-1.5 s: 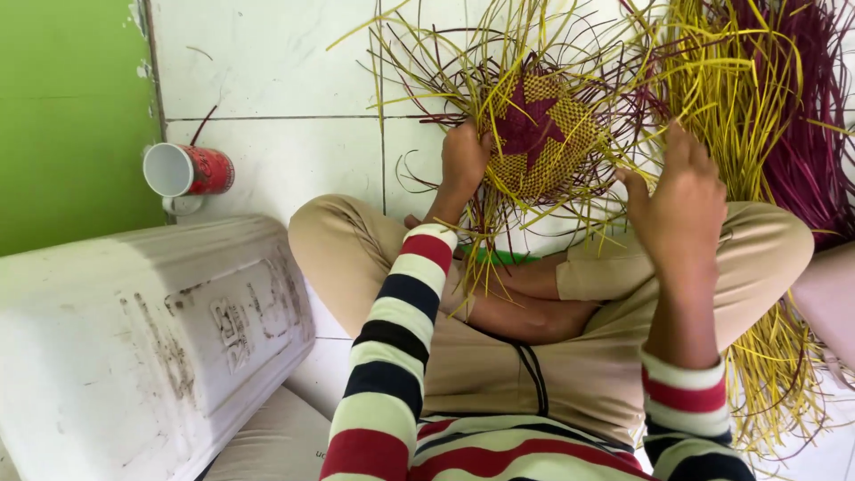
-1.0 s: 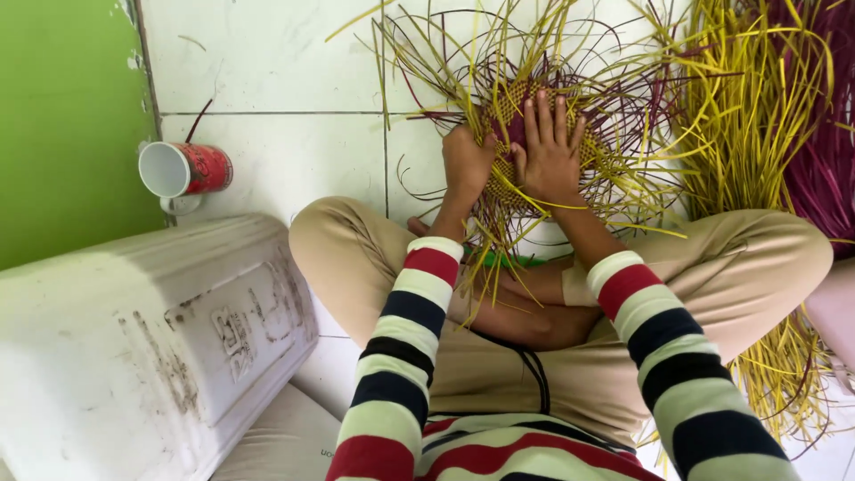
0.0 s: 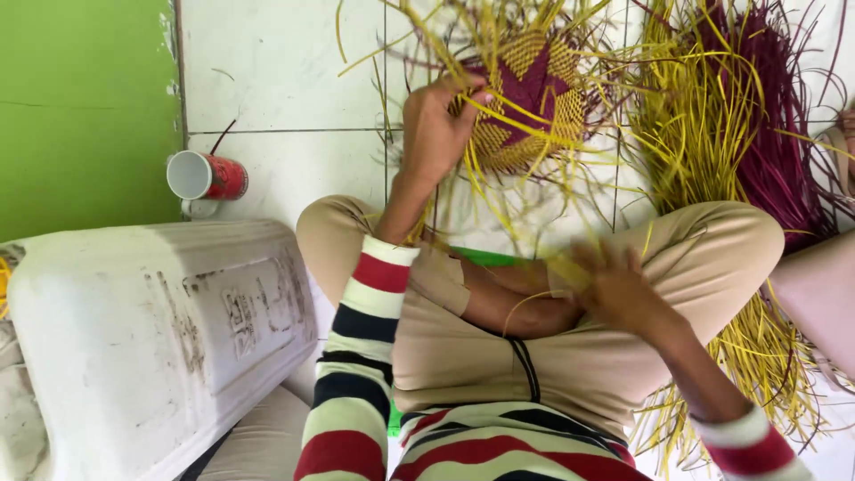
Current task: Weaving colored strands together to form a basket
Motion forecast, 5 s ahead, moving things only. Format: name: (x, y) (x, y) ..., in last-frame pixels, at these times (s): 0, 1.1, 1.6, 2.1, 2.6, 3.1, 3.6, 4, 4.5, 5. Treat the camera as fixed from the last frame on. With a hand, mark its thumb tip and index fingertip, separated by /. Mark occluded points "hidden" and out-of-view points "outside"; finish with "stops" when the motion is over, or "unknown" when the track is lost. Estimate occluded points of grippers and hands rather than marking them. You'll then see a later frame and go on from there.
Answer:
partly woven yellow and maroon basket: (524, 100) (550, 224) (573, 236) (542, 221) (525, 206) (520, 207) (541, 177) (526, 185) stops
left hand: (490, 97)/(489, 88) (544, 264)/(535, 266) (546, 264)/(540, 269) (510, 246)/(499, 240) (486, 240)/(481, 241) (490, 244)/(486, 238) (516, 203)/(523, 200) (495, 210)/(500, 206) (502, 217)/(499, 210) (494, 212)/(499, 207)
right hand: (579, 291)/(561, 256) (547, 263)/(543, 254) (524, 290)/(513, 289) (542, 270)/(538, 263) (501, 254)/(498, 238) (488, 239)/(495, 237) (518, 189)/(530, 193) (508, 202)/(508, 198) (506, 203)/(501, 198) (513, 216)/(513, 215)

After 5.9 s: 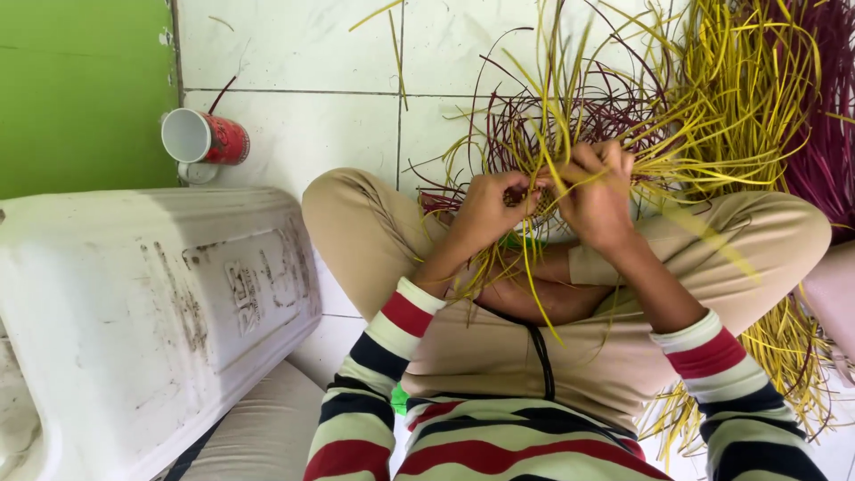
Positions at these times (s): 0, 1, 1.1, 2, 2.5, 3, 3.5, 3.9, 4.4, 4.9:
partly woven yellow and maroon basket: (561, 167) (561, 163) (560, 163) (565, 165) (565, 163) (567, 163) (566, 161) (575, 172) (576, 182) (567, 179)
left hand: (539, 196)/(533, 185) (536, 191)/(541, 186) (537, 191)/(542, 190) (537, 196)/(538, 187) (539, 200)/(540, 189) (530, 190)/(543, 181) (537, 179)/(541, 171) (547, 188)/(551, 189) (554, 175)/(528, 201) (553, 203)/(543, 189)
right hand: (543, 180)/(554, 181) (557, 187)/(552, 178) (557, 194)/(554, 194) (546, 180)/(552, 178) (557, 195)/(552, 198) (548, 178)/(550, 172) (552, 200)/(552, 198) (534, 216)/(533, 208) (498, 262)/(499, 253) (573, 222)/(567, 216)

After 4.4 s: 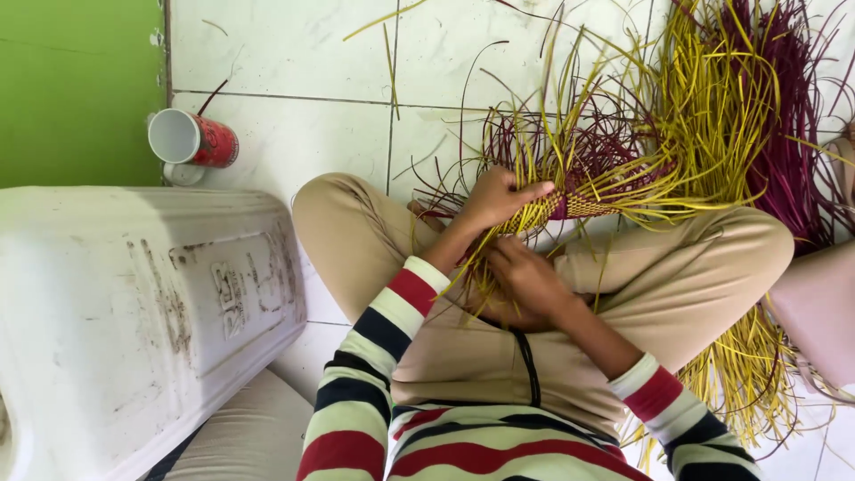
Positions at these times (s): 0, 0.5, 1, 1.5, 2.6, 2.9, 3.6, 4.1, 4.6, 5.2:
partly woven yellow and maroon basket: (564, 190) (556, 186) (552, 184) (568, 194) (548, 178) stops
left hand: (544, 182)/(517, 207) (542, 210)/(531, 197) (537, 208)/(532, 192) (541, 210)/(527, 204) (512, 197)/(513, 192) (509, 201)/(514, 197) (507, 202)/(513, 198) (506, 196)/(510, 195) (516, 198)/(519, 193) (526, 195)/(521, 190)
right hand: (487, 265)/(488, 257) (562, 225)/(558, 219) (543, 216)/(539, 208) (443, 275)/(439, 273) (515, 191)/(520, 185) (519, 210)/(517, 203) (519, 199)/(522, 193) (520, 220)/(515, 215) (528, 196)/(529, 192) (529, 186)/(535, 180)

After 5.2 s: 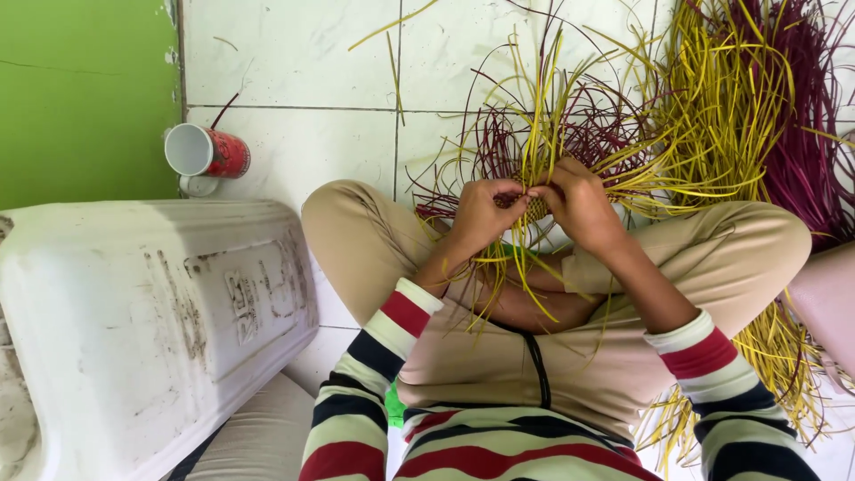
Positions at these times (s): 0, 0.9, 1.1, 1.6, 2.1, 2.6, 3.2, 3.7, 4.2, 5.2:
left hand: (530, 197)/(526, 192) (536, 197)/(530, 202) (530, 195)/(530, 201) (532, 193)/(529, 202) (530, 198)/(523, 206) (543, 202)/(532, 204) (540, 199)/(542, 200) (538, 198)/(540, 195) (537, 199)/(535, 201) (542, 207)/(543, 208)
right hand: (533, 188)/(539, 182) (546, 184)/(553, 184) (541, 197)/(546, 193) (539, 199)/(545, 195) (538, 196)/(549, 198) (559, 191)/(560, 195) (549, 200)/(553, 194) (546, 202)/(548, 197) (558, 210)/(550, 209) (548, 207)/(556, 203)

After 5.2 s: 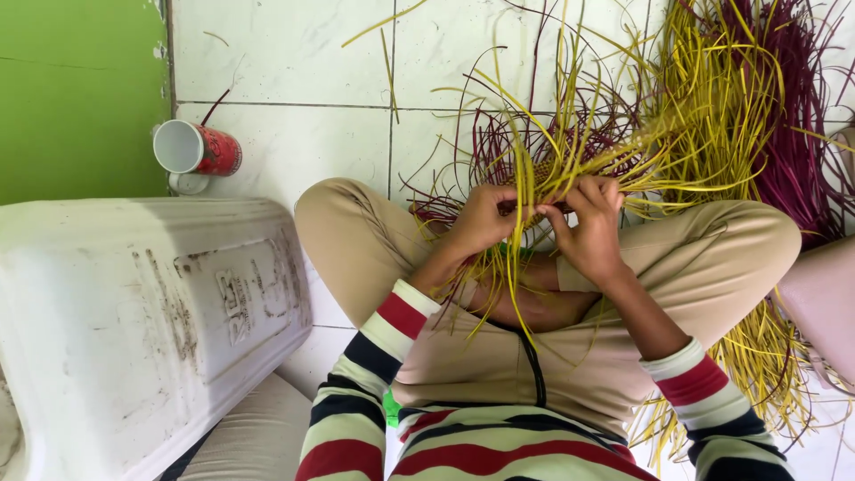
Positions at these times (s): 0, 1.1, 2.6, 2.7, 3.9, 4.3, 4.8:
left hand: (538, 207)/(539, 207) (534, 196)/(536, 197) (535, 193)/(536, 188) (540, 192)/(537, 189) (540, 204)/(539, 192) (535, 198)/(532, 192) (533, 200)/(529, 188)
right hand: (544, 206)/(552, 203) (543, 196)/(554, 194) (541, 212)/(546, 203) (535, 217)/(547, 200) (598, 174)/(560, 191) (507, 253)/(507, 245) (578, 258)/(566, 270)

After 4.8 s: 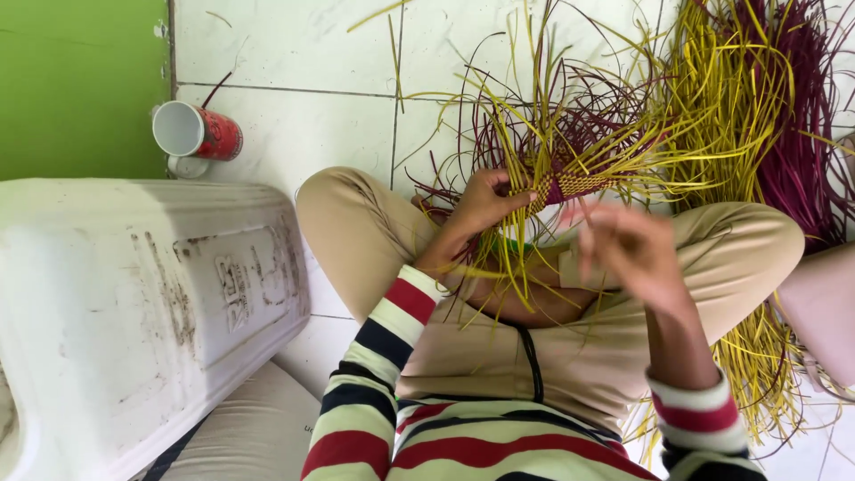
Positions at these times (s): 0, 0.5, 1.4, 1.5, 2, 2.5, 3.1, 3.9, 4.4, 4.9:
left hand: (537, 196)/(533, 184) (536, 188)/(534, 189) (544, 203)/(531, 189) (543, 204)/(531, 191) (539, 196)/(528, 183) (544, 203)/(534, 190) (543, 200)/(537, 188) (548, 189)/(541, 202) (510, 188)/(493, 187) (529, 197)/(521, 193)
right hand: (582, 255)/(570, 266) (541, 219)/(531, 215) (556, 195)/(555, 186) (546, 195)/(544, 187) (531, 287)/(522, 284) (593, 267)/(596, 258) (547, 204)/(546, 196) (531, 213)/(539, 210) (566, 206)/(573, 200) (561, 208)/(567, 190)

